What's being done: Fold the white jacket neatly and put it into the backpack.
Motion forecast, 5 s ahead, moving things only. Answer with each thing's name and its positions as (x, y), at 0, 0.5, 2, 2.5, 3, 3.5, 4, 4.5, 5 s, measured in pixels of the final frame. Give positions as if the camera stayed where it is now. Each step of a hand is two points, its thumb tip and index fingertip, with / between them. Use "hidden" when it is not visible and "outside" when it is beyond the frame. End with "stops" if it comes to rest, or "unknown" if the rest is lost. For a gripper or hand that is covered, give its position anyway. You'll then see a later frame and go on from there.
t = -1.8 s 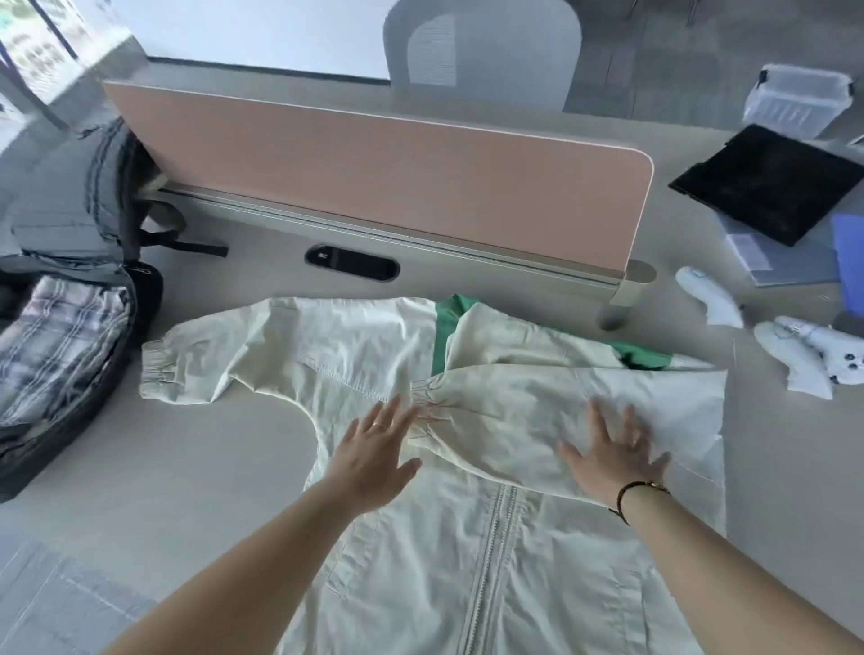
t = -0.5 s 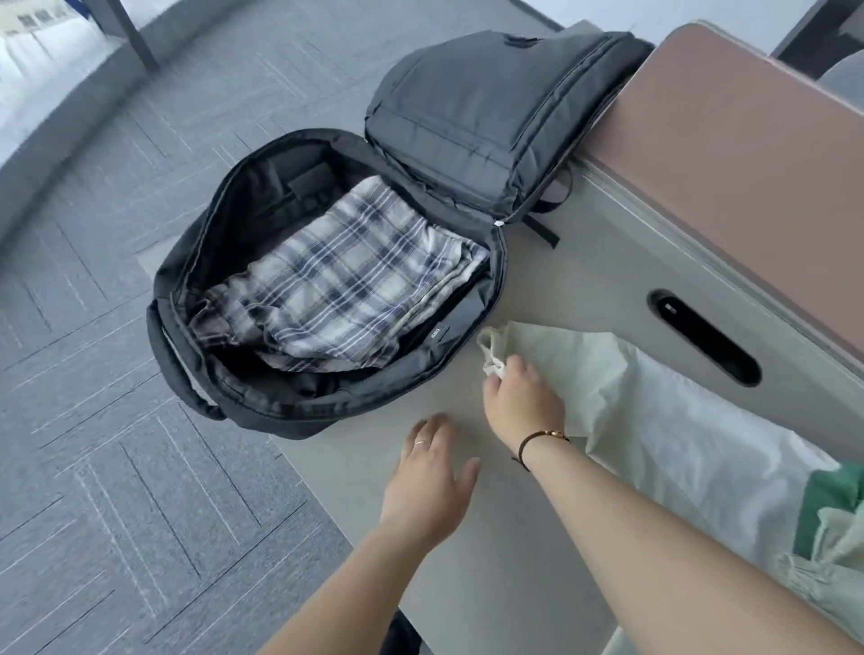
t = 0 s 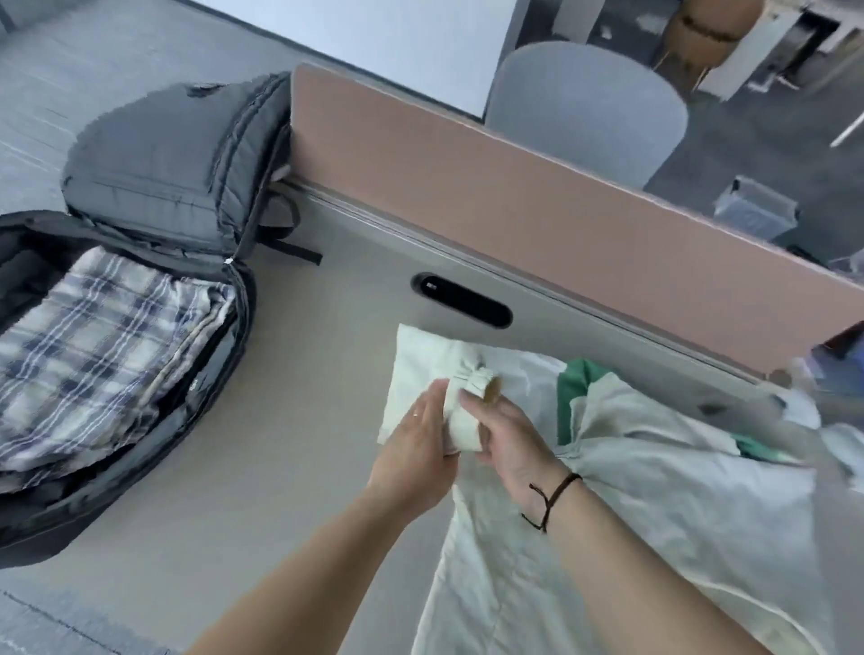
white jacket with green panel: (594, 520) (651, 563) (526, 493) (515, 508) (515, 508) (515, 508) (515, 508) (516, 526) (518, 557)
left hand: (449, 439)/(443, 376) (642, 531)/(650, 456) (511, 419)/(501, 378) (473, 500)/(457, 442) outside/(399, 571) outside outside outside outside
right hand: (450, 397)/(442, 392) (792, 504)/(814, 538) (607, 455)/(633, 422) (615, 529)/(634, 493) outside outside outside outside outside

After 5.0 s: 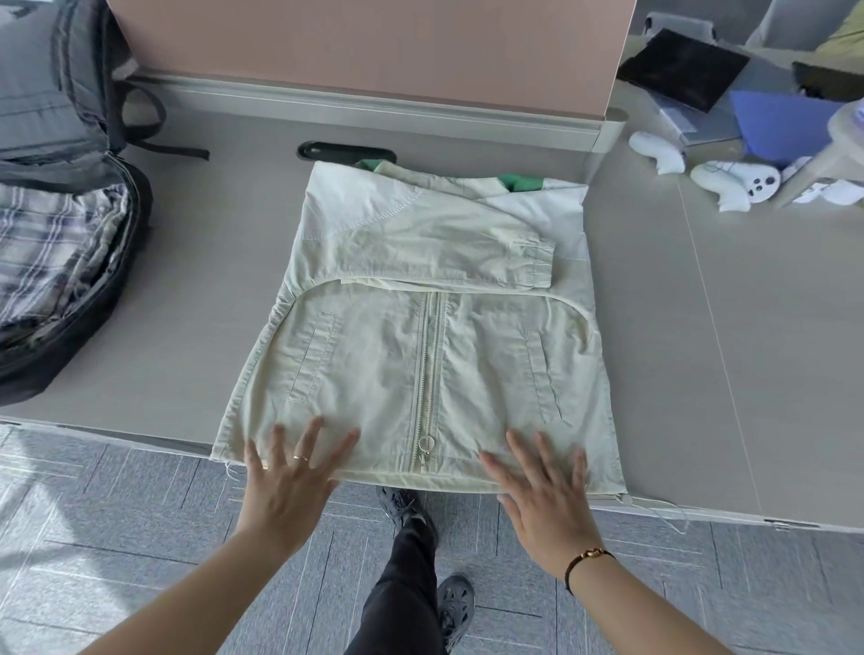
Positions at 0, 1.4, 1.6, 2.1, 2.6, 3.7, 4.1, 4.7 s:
white jacket with green panel: (432, 331) (434, 298) (447, 276) (442, 286) (442, 286) (442, 286) (440, 285) (434, 256)
left hand: (330, 487)/(347, 427) (309, 229)/(345, 248) (362, 181)/(379, 142) (439, 285)/(430, 244) (391, 277)/(370, 237) (433, 324)/(422, 291) (440, 331)/(421, 292) (400, 268)/(378, 234)
right hand: (505, 501)/(489, 453) (550, 239)/(529, 247) (545, 180)/(538, 170) (429, 269)/(440, 241) (468, 271)/(485, 244) (514, 323)/(528, 292) (534, 320)/(550, 289) (460, 394)/(488, 348)

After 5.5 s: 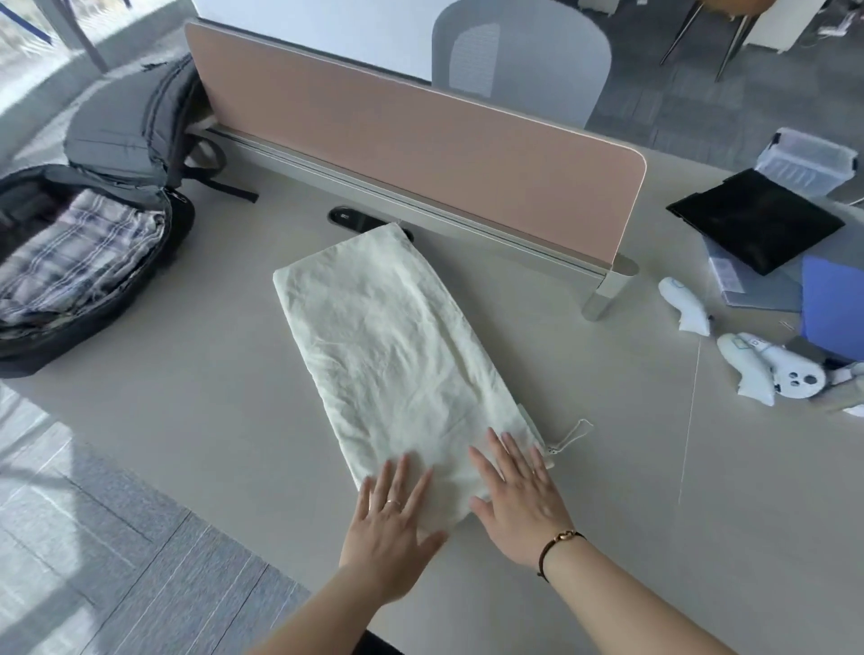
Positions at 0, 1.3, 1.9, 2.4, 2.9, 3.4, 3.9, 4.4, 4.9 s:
white jacket with green panel: (402, 371) (409, 367) (403, 362) (406, 372) (426, 451) (403, 380) stops
left hand: (440, 542)/(417, 486) (396, 524)/(415, 475) (350, 519)/(381, 450) (349, 502)/(386, 456) (307, 575)/(386, 576) (356, 326)/(338, 278) (392, 393)/(375, 362) (399, 397)/(371, 362) (426, 431)/(401, 378)
right hand: (479, 507)/(483, 468) (452, 519)/(448, 457) (486, 472)/(453, 450) (498, 475)/(445, 458) (522, 550)/(538, 557) (428, 311)/(424, 274) (396, 386)/(404, 347) (402, 380)/(405, 353) (414, 412)/(425, 366)

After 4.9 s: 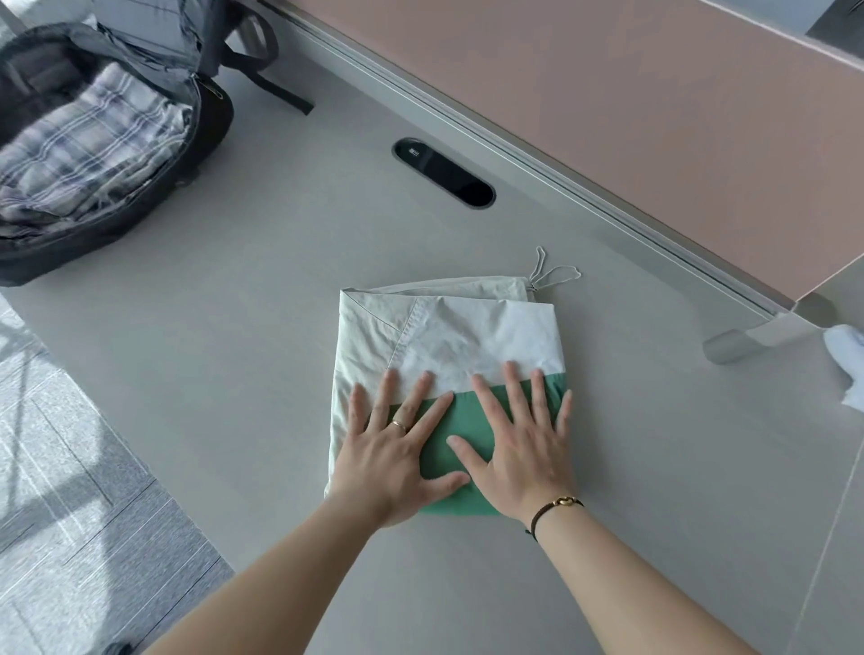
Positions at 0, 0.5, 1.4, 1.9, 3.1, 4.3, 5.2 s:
white jacket with green panel: (450, 398) (450, 398) (486, 471) (476, 462) (369, 623) outside outside
left hand: (466, 471)/(446, 389) (470, 466)/(431, 382) (426, 447)/(407, 374) (401, 459)/(407, 387) outside/(223, 510) outside outside
right hand: (454, 438)/(480, 377) (471, 449)/(481, 404) (532, 498)/(581, 451) (534, 474)/(556, 408) (483, 630)/(486, 526) outside (39, 105)/(57, 72)

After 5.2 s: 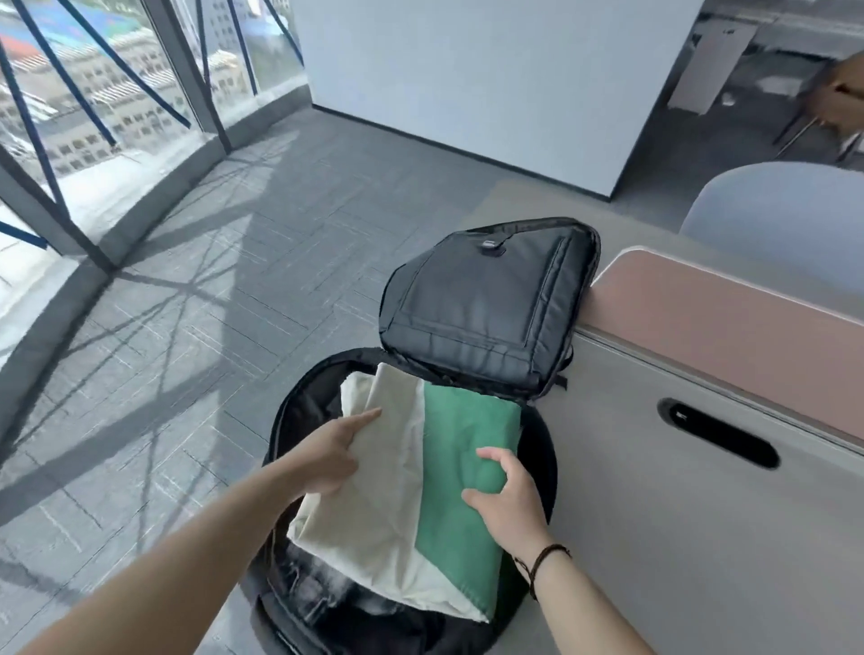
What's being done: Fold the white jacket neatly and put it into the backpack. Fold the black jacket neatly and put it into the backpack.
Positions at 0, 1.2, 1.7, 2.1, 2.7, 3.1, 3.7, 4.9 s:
left hand: (342, 462)/(384, 408) (392, 520)/(394, 432) (403, 502)/(413, 437) (410, 541)/(444, 517) outside unknown
right hand: (468, 496)/(474, 456) (430, 479)/(464, 451) (435, 503)/(462, 463) (429, 624)/(479, 602) outside unknown

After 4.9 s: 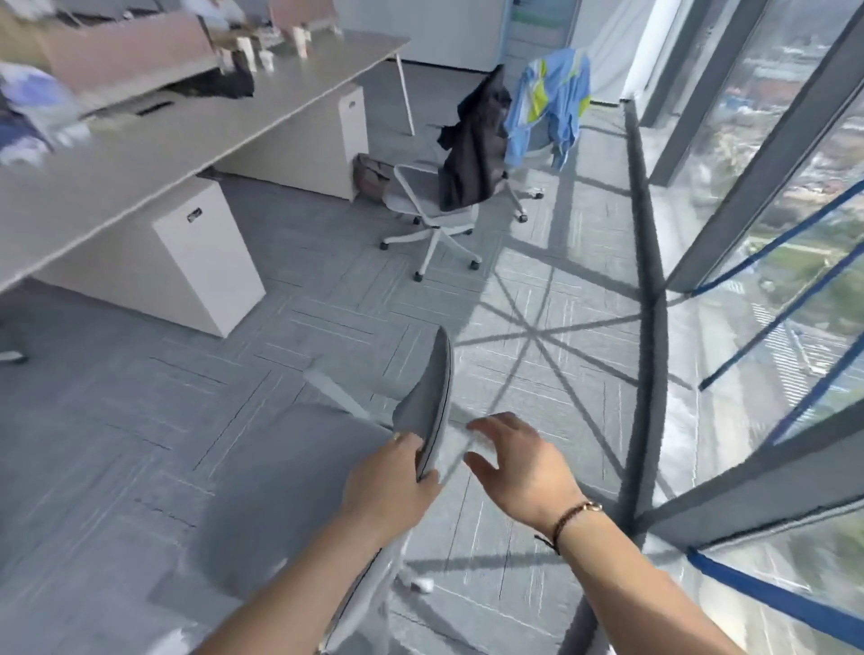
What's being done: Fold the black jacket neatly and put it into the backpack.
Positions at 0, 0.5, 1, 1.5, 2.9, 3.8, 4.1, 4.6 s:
gray mesh-back office chair: (337, 493) (345, 492) (355, 508) (364, 503) (284, 479) (240, 401) (227, 378) (220, 374)
left hand: (433, 466)/(420, 467) (427, 507)/(417, 500) (441, 515)/(420, 512) (474, 477)/(415, 511) (282, 433)/(259, 486) (214, 306)/(211, 350) (205, 278)/(205, 317) (191, 262)/(192, 303)
right hand: (468, 450)/(466, 421) (442, 449)/(428, 426) (465, 473)/(460, 449) (482, 453)/(465, 433) (314, 388)/(349, 383) (246, 275)/(276, 273) (229, 250)/(258, 251) (210, 238)/(238, 243)

